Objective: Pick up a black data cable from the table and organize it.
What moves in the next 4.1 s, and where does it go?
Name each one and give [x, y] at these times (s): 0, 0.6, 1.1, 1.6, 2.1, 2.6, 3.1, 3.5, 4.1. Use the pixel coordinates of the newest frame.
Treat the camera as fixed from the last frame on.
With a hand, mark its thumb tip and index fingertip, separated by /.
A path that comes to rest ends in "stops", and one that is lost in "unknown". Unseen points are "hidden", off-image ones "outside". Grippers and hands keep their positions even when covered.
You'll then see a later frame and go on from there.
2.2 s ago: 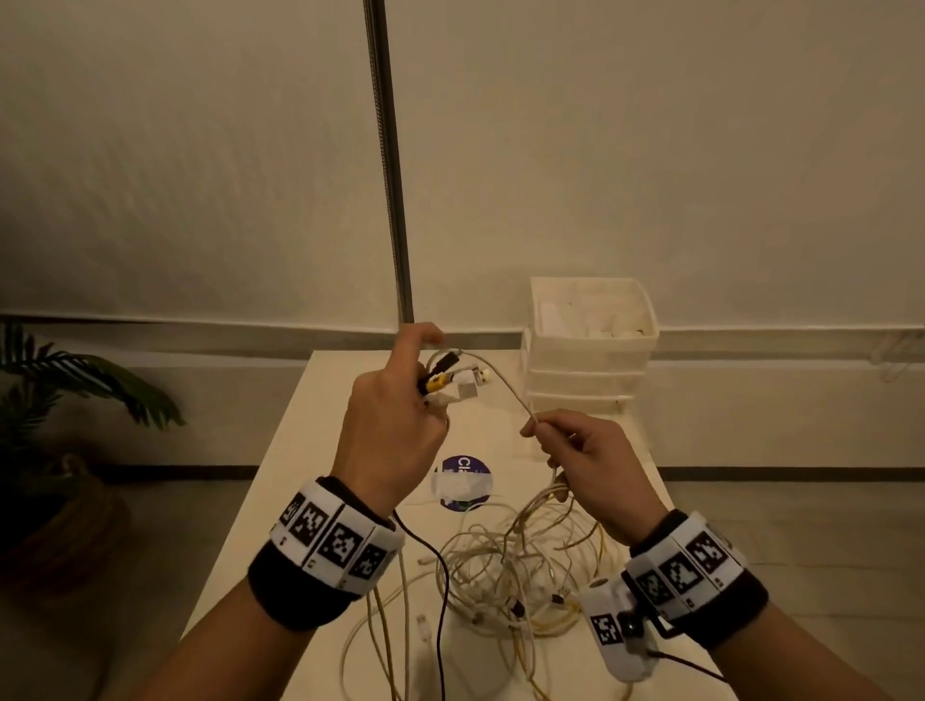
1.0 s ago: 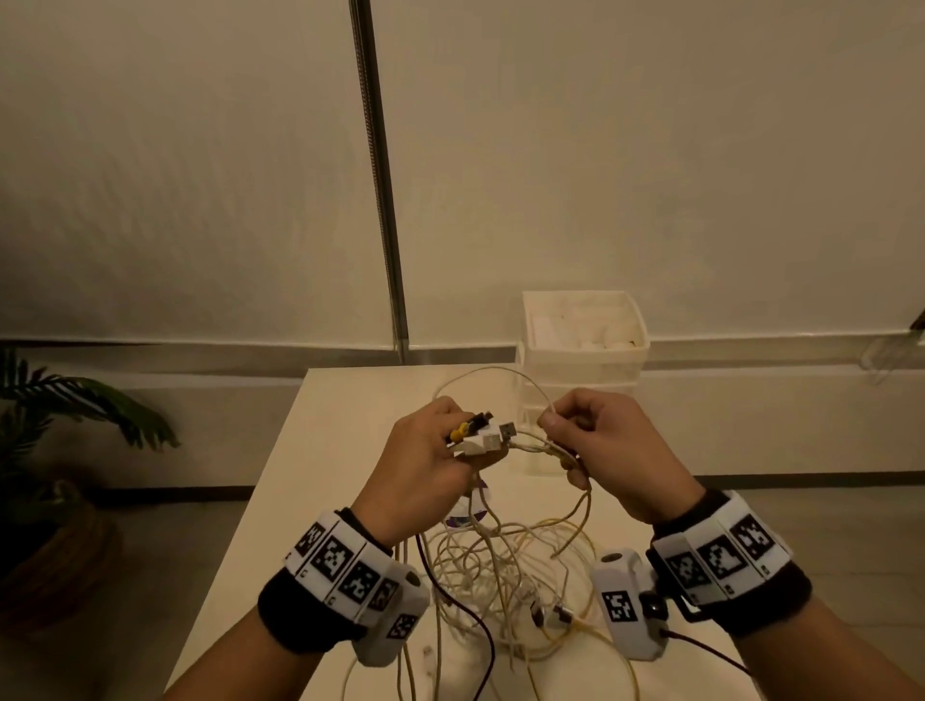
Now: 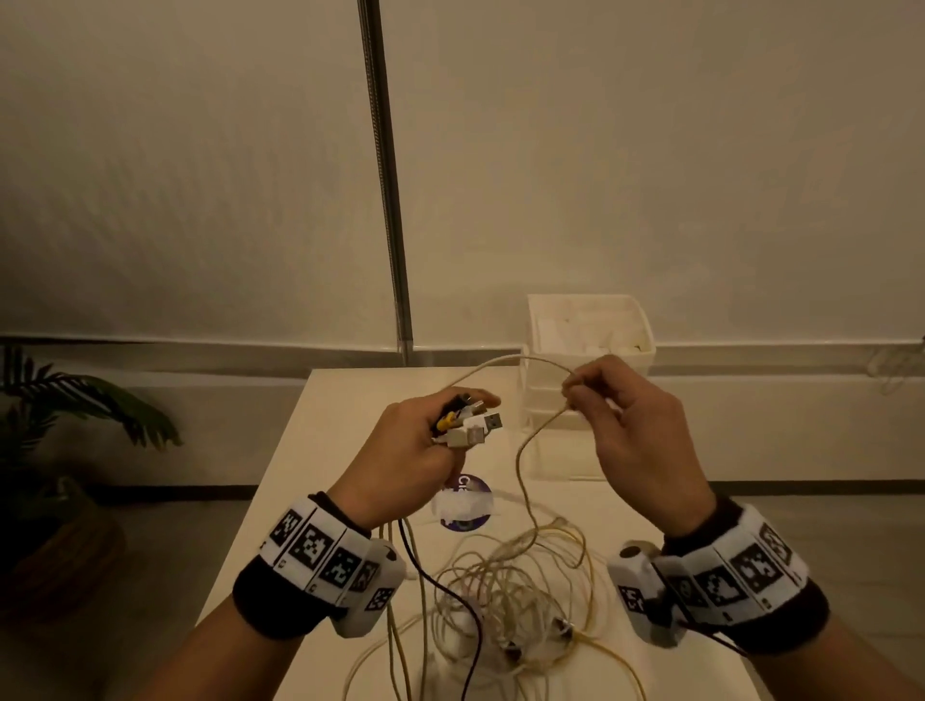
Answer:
bundle of USB data cables: [461, 425] [267, 329] [494, 411] [320, 334] [416, 436] [328, 508] [173, 636] [134, 624] [149, 599]
white data cable: [535, 358] [492, 352] [559, 476] [458, 395] [501, 473] [432, 590] outside outside outside
left hand: [462, 431]/[498, 398] [290, 301]/[299, 330] [483, 407]/[491, 427] [317, 339]/[315, 278] [427, 427]/[426, 446] unknown
right hand: [575, 388]/[568, 391] [645, 316]/[631, 331] [522, 390]/[521, 424] [551, 429]/[543, 454] [555, 498]/[540, 530] unknown

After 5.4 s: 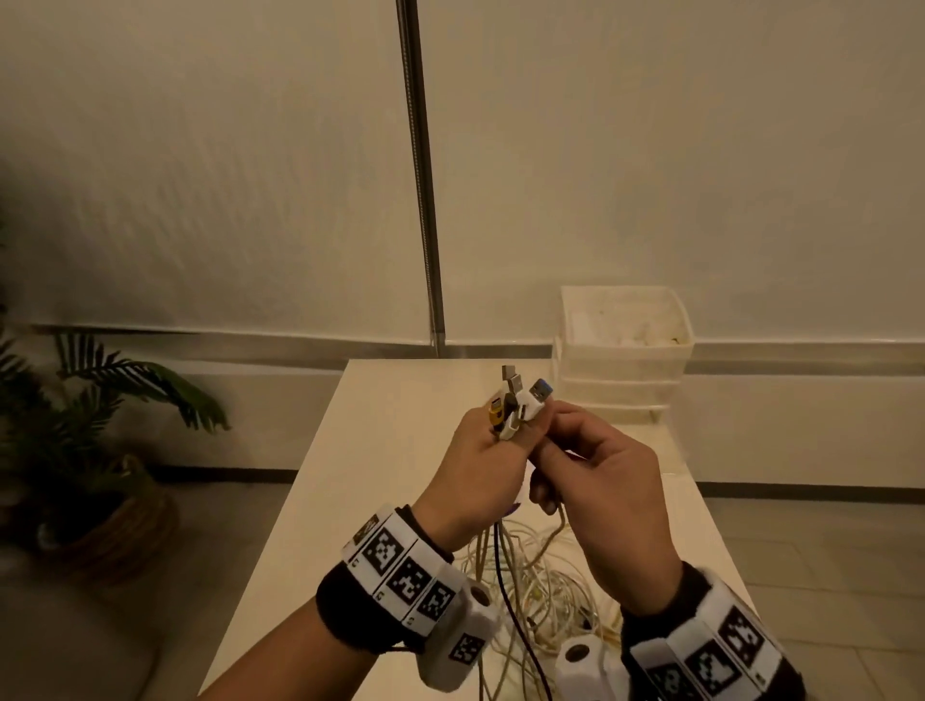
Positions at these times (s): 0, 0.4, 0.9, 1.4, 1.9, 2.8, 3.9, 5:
bundle of USB data cables: [513, 408] [302, 312] [525, 471] [383, 351] [542, 449] [562, 447] [558, 445] [544, 449]
white data cable: [558, 520] [474, 437] [598, 540] [511, 414] [650, 554] [620, 533] [582, 500] [573, 529]
tangle of white cables: [538, 590] [538, 590] [538, 590] [538, 590] [538, 590] [551, 589] [562, 599] [558, 627]
left hand: [549, 400]/[568, 423] [336, 286]/[372, 347] [524, 480]/[534, 507] [396, 353]/[394, 307] [522, 457]/[534, 463] [556, 452]/[579, 442] [545, 452]/[575, 438] [524, 456]/[569, 415]
right hand: [532, 442]/[524, 429] [555, 491]/[557, 535] [565, 452]/[564, 497] [588, 471]/[592, 506] [579, 458]/[565, 492] [579, 455]/[559, 472] [567, 434]/[556, 450] [580, 421]/[563, 447]

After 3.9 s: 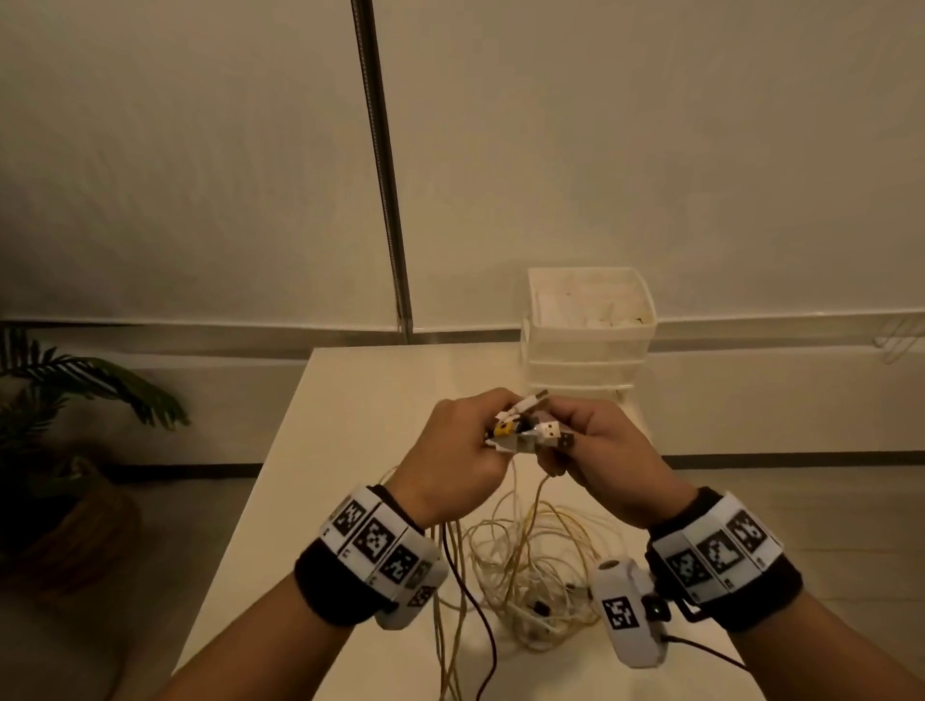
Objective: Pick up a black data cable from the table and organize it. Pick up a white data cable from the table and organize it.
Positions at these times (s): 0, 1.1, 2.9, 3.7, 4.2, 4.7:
bundle of USB data cables: [520, 431] [507, 435] hidden [322, 461] [358, 364] [434, 346]
white data cable: [541, 489] [529, 518] hidden hidden hidden hidden
yellow data cable: [567, 564] [567, 564] [567, 564] [609, 545] [543, 367] [488, 436]
tangle of white cables: [532, 578] [528, 607] [518, 602] [518, 602] [522, 493] [481, 539]
left hand: [508, 438]/[538, 422] [487, 443]/[531, 400] unknown

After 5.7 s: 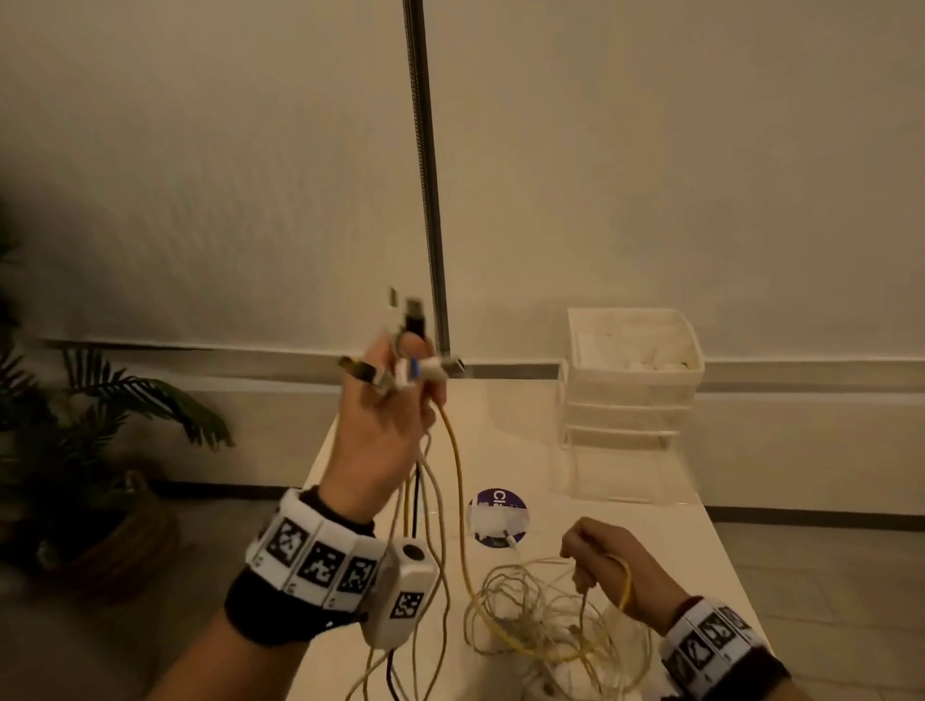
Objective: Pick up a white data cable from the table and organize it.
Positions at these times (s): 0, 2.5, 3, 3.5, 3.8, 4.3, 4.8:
bundle of USB data cables: [402, 369] hidden hidden hidden [316, 548] [351, 508] [414, 469]
yellow data cable: [470, 585] hidden hidden hidden outside hidden hidden
white data cable: hidden [521, 562] [521, 562] [521, 562] [521, 562] [514, 547] [566, 524]
tangle of white cables: [542, 622] [546, 647] stops

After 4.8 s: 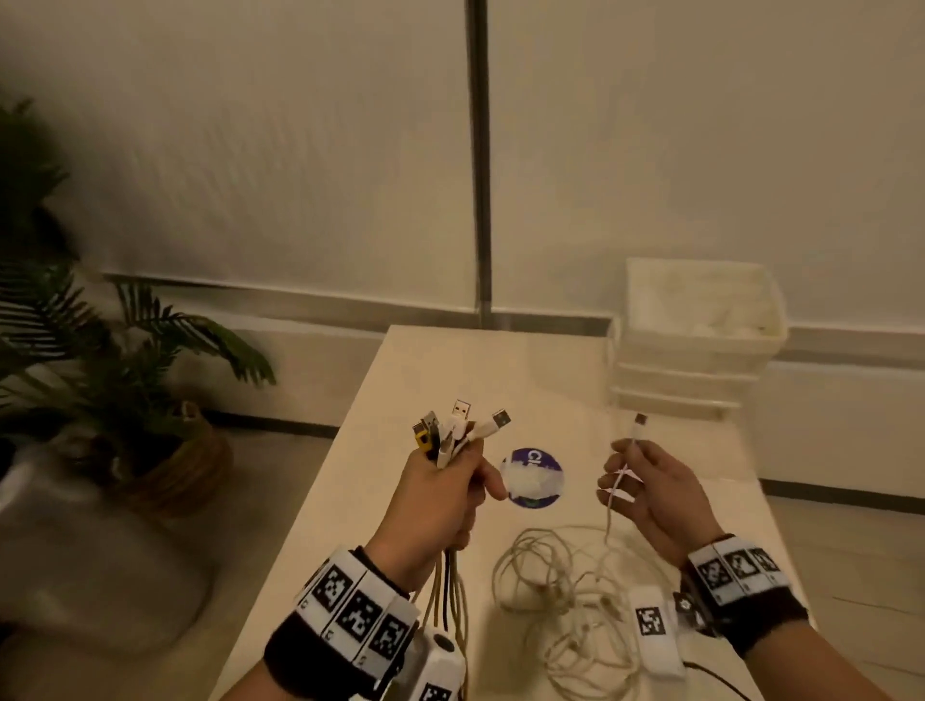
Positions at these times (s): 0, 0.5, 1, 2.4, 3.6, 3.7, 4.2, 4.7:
bundle of USB data cables: [451, 434] [569, 410] [555, 442] [470, 367] [350, 283] [410, 308] [462, 321] [412, 328]
white data cable: [613, 499] [683, 521] [653, 549] [567, 479] [570, 414] [568, 410] [575, 410] [593, 295]
tangle of white cables: [567, 610] [567, 610] [567, 610] [567, 610] [567, 610] [567, 610] [585, 616] [601, 592]
left hand: [473, 435]/[495, 491] [605, 423]/[577, 465] [599, 459]/[589, 482] [510, 339]/[537, 397] [389, 273]/[393, 299] [441, 312]/[440, 291] [480, 336]/[485, 356] [436, 338]/[447, 349]
right hand: [628, 447]/[612, 450] [659, 411]/[655, 397] [594, 439]/[600, 430] [594, 515]/[581, 540] [654, 461]/[642, 494] [648, 449]/[637, 483] [631, 455]/[607, 475] [635, 446]/[620, 466]

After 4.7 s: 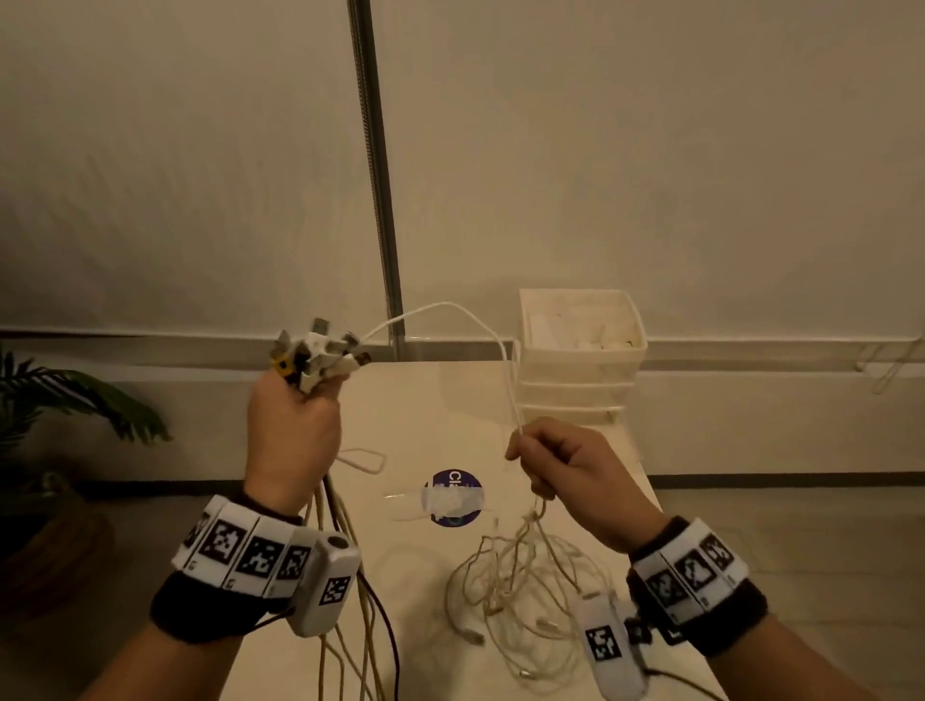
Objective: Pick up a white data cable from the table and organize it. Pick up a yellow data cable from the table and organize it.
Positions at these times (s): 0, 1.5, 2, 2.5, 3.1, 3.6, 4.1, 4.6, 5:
bundle of USB data cables: [315, 357] hidden hidden hidden [284, 500] [381, 439] [408, 399] [415, 410] [292, 390]
white data cable: [474, 318] hidden hidden hidden outside hidden hidden hidden hidden
white data cable: hidden hidden hidden [566, 654] [568, 633] [592, 483] [473, 446] [458, 470] [411, 471]
tangle of white cables: [517, 593] [504, 633] [504, 633] [504, 633] [504, 633] [515, 609] [476, 594] [457, 598] [449, 619]

